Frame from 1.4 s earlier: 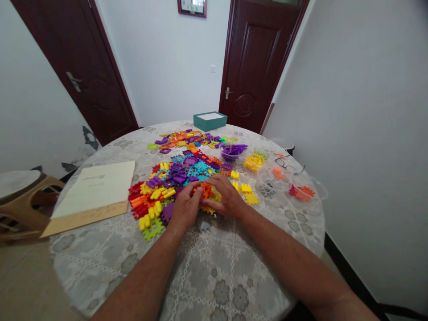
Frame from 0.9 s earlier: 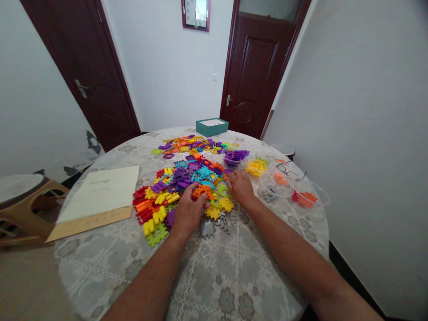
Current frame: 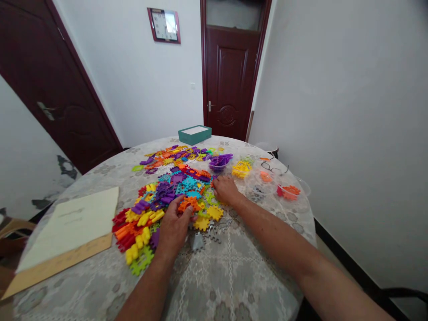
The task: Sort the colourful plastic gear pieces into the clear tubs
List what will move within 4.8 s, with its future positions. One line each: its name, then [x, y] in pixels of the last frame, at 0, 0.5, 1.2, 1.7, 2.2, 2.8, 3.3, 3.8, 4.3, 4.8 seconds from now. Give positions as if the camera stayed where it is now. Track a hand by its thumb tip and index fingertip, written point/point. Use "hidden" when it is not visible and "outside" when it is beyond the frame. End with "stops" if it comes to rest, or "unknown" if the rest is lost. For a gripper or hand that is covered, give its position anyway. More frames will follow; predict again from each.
turquoise square gear piece: hidden hidden hidden [198, 201] [200, 212] [210, 212] stops
left hand: [191, 206]/[185, 196] [193, 205]/[188, 195] [193, 205]/[193, 198] [196, 206]/[196, 201] [187, 203]/[187, 198] [189, 204]/[189, 198] stops
right hand: [215, 190]/[215, 185] [218, 184]/[216, 184] [211, 204]/[205, 201] [219, 193]/[216, 190] [218, 201]/[212, 201] [221, 197]/[218, 196] [219, 201]/[213, 196] [222, 203]/[216, 196] [224, 203]/[219, 199] [222, 201]/[221, 202]

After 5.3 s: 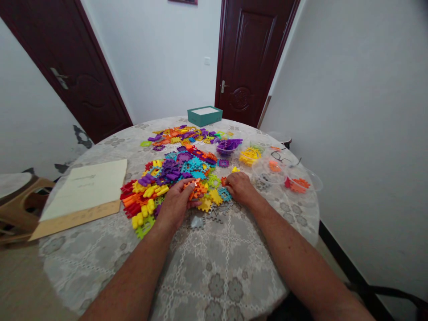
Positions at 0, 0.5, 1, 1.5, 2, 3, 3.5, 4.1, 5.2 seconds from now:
bunch of orange gear pieces: [196, 189] [198, 189] [202, 194] [211, 195] [282, 148] [275, 164] stops
orange square frame piece: [224, 181] [223, 175] [209, 194] hidden hidden hidden hidden hidden hidden
yellow gear pieces: hidden hidden [252, 192] [252, 192] [252, 192] [252, 192] [252, 192] [251, 192] [214, 197]
left hand: [197, 184]/[196, 180] [197, 182]/[198, 181] [202, 187]/[201, 178] [212, 196]/[209, 176] [207, 193]/[206, 186] [206, 193]/[207, 189] [206, 193]/[207, 190] [207, 194]/[209, 191] [214, 197]/[216, 189]
right hand: [226, 187]/[226, 186] [231, 169]/[228, 174] [209, 183]/[210, 185] [215, 194]/[213, 185] [286, 150]/[286, 143] [268, 179]/[258, 175] [267, 180]/[266, 176] [253, 197]/[249, 190] [213, 205]/[210, 190]

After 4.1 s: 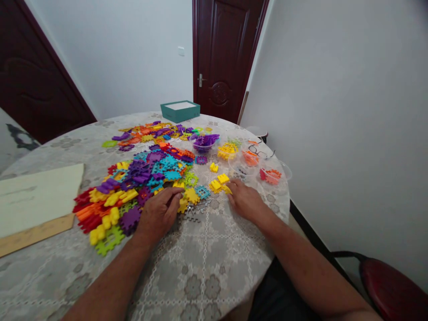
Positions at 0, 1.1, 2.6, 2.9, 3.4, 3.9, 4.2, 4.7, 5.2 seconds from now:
yellow gear pieces: [227, 188] [187, 197] [183, 193] [184, 194] [185, 193] [190, 195] [190, 198] [223, 150] [226, 151]
yellow ridged block: [219, 183] [219, 183] [207, 188] [208, 180] [196, 191] [201, 191] [202, 189] [235, 142] [237, 140]
left hand: [180, 195]/[184, 192] [187, 198]/[191, 189] [178, 195]/[177, 183] [180, 197]/[178, 183] [189, 202]/[188, 184] [190, 200]/[188, 185] [191, 201]/[190, 189] [180, 194]/[182, 187] [180, 195]/[181, 189]
right hand: [229, 193]/[226, 186] [186, 206]/[183, 191] [207, 194]/[204, 186] [204, 184]/[204, 177] [189, 201]/[189, 185] [191, 199]/[191, 188] [193, 195]/[191, 190] [228, 145]/[226, 140] [235, 146]/[235, 145]

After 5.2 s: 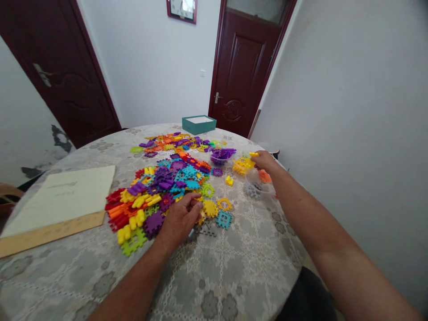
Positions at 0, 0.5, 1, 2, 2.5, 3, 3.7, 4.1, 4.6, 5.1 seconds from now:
small yellow block: [229, 181] [229, 181] [229, 181] [227, 185] [231, 169] [255, 154] hidden hidden hidden hidden
yellow square gear piece: [210, 209] [210, 209] [210, 209] [210, 209] [210, 209] [210, 209] [213, 209] [214, 203] [207, 207] [191, 199]
yellow square frame piece: [224, 204] [224, 204] [224, 204] [224, 204] [224, 204] [224, 204] [224, 204] [221, 206] [218, 209] [215, 211]
left hand: [202, 204]/[202, 198] [202, 204]/[202, 199] [202, 204]/[203, 199] [200, 207]/[202, 196] [204, 216]/[208, 208] [203, 215]/[207, 210] [205, 213]/[207, 212] [203, 213]/[208, 201] [205, 206]/[205, 201] [192, 197]/[187, 191]
right hand: [251, 161]/[251, 160] [247, 163]/[250, 164] [251, 162]/[252, 161] [227, 188]/[224, 181] [232, 170]/[230, 166] [252, 157]/[254, 155] [224, 208]/[216, 200] [216, 210]/[212, 200] [214, 205]/[207, 206] [215, 220]/[213, 216]

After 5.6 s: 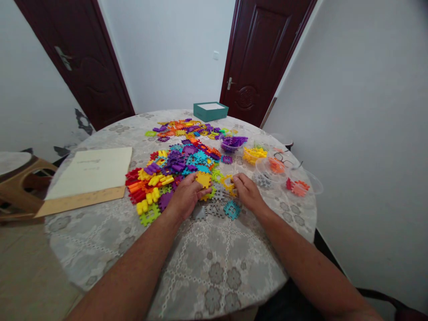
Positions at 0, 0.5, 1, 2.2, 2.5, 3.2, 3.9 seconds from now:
yellow square gear piece: [203, 180] [211, 187] [206, 182] [224, 191] [254, 152] [253, 151] hidden
yellow square frame piece: [228, 184] [219, 188] [236, 189] [228, 192] [258, 152] hidden hidden
left hand: [205, 185]/[205, 176] [217, 193]/[219, 182] [204, 187]/[207, 179] [223, 196]/[222, 182] [218, 190]/[218, 186] [208, 185]/[210, 184] [200, 179]/[203, 176]
right hand: [234, 178]/[233, 184] [226, 183]/[222, 180] [236, 192]/[235, 187] [226, 197]/[226, 192] [259, 155]/[259, 153] [259, 144]/[257, 140] [236, 175]/[230, 173]

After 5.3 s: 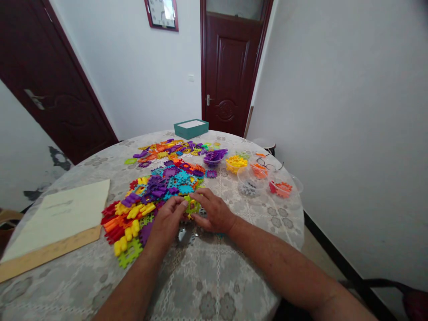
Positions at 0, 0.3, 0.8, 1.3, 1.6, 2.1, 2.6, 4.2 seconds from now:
lime green gear piece: [193, 206] [183, 197] [174, 198] [182, 200] [189, 204] [197, 207] [198, 213] [239, 152]
lime green gear piece: hidden [199, 188] [202, 191] [214, 196] [202, 197] [199, 200] [196, 203] [239, 152]
left hand: [190, 201]/[189, 202] [183, 198]/[180, 194] [176, 197]/[175, 193] [182, 198]/[179, 192] [189, 200]/[188, 194] [199, 205]/[198, 197] [199, 205]/[198, 197] [195, 211]/[198, 207]
right hand: [193, 217]/[189, 195] [208, 195]/[203, 184] [203, 199]/[205, 194] [212, 192]/[211, 185] [203, 197]/[202, 187] [199, 201]/[199, 191] [196, 206]/[193, 196] unknown

